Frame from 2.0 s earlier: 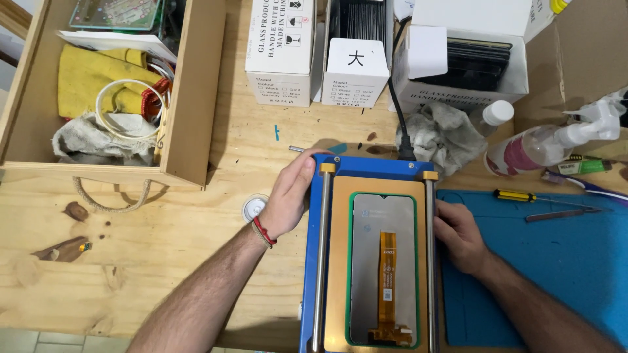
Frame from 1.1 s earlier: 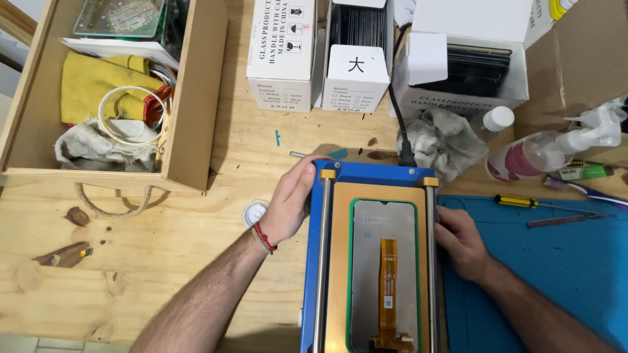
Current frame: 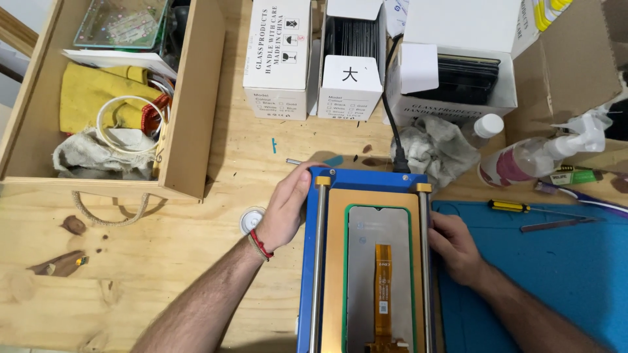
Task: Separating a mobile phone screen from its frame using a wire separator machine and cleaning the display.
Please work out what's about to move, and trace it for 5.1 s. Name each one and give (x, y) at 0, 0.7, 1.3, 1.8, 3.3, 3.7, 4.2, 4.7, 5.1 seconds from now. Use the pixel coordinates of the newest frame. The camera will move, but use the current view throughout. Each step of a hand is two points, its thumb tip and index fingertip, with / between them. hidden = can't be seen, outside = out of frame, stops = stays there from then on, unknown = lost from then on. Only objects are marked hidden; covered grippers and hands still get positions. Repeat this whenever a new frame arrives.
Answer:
small round spool of cutting wire: (251, 221) (251, 221) (251, 221) (251, 221) (251, 221) (251, 221) (251, 221) (263, 218) (264, 214)
thin metal rod wire handle: (294, 162) (294, 162) (294, 162) (294, 162) (294, 162) (294, 162) (294, 162) (303, 166) (310, 169)
left hand: (306, 170)/(331, 163) (306, 169)/(332, 164) (307, 170)/(330, 165) (357, 292)/(358, 241) outside/(423, 229) outside/(420, 227) (262, 188)/(269, 184) (271, 232)/(247, 200) (268, 231)/(248, 194)
right hand: (425, 226)/(422, 248) (424, 226)/(421, 249) (425, 224)/(420, 249) (430, 234)/(412, 244) (429, 235)/(417, 247) (428, 234)/(413, 244) (451, 220)/(456, 239) (263, 169)/(283, 167) (294, 164)/(297, 162)

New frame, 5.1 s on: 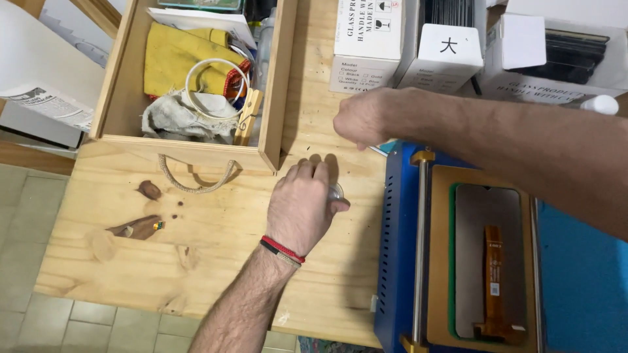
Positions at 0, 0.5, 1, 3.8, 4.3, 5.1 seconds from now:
small round spool of cutting wire: (335, 193) (307, 176) (406, 196) (374, 201) stops
left hand: (345, 209)/(326, 170) (333, 172)/(333, 165) (439, 199)/(460, 186) (418, 182)/(412, 192) (417, 179)/(408, 191) (415, 184)/(405, 195)
right hand: (363, 144)/(367, 141) (384, 87)/(366, 90) (591, 198)/(568, 194) unknown

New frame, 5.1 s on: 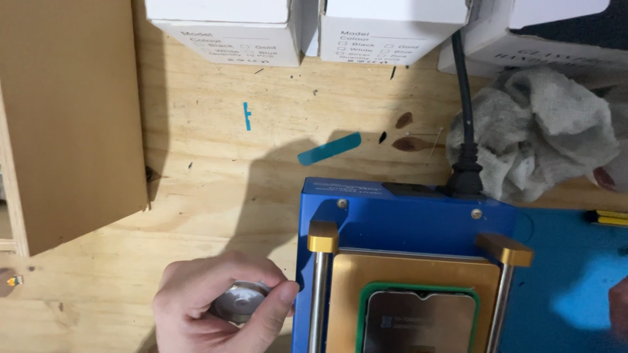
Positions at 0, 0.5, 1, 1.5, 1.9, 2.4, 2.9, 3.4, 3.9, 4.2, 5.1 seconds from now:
small round spool of cutting wire: (240, 301) (235, 308) (226, 313) (218, 313) (218, 321) (213, 324) (217, 334) (223, 346) outside outside outside
left hand: (300, 281)/(281, 302) (289, 282)/(275, 303) (277, 282)/(271, 313) (274, 290)/(261, 322) (272, 301)/(253, 329) (266, 307)/(245, 337) (270, 321)/(246, 348) (278, 333)/outside outside (276, 352)/outside outside

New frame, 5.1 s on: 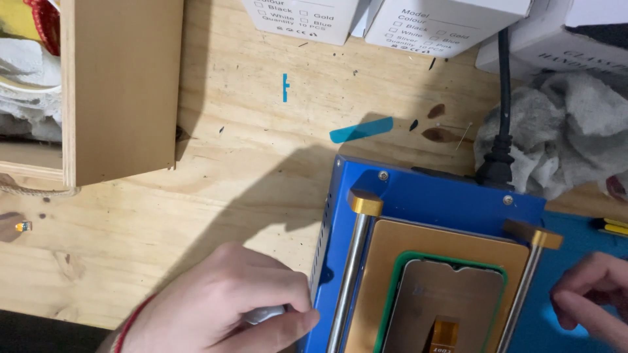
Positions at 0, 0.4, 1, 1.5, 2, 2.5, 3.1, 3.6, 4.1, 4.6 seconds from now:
small round spool of cutting wire: (263, 315) (241, 266) (245, 307) hidden hidden hidden hidden hidden hidden (260, 315)
left hand: (317, 312)/(290, 331) (293, 260)/(288, 290) (286, 305)/(276, 332) (265, 304)/(245, 334) (287, 305)/(261, 332) (291, 297)/(276, 316) (273, 310)/(244, 328) (254, 320)/(257, 335) (274, 334)/(247, 337) (258, 319)/(261, 322)
right hand: (554, 300)/(553, 299) (575, 298)/(572, 301) (579, 294)/(578, 303) (581, 292)/(581, 304) (569, 299)/(572, 313) (533, 307)/(543, 325) (526, 309)/(529, 326) (561, 303)/(564, 314) (562, 301)/(560, 310) (528, 294)/(511, 300)

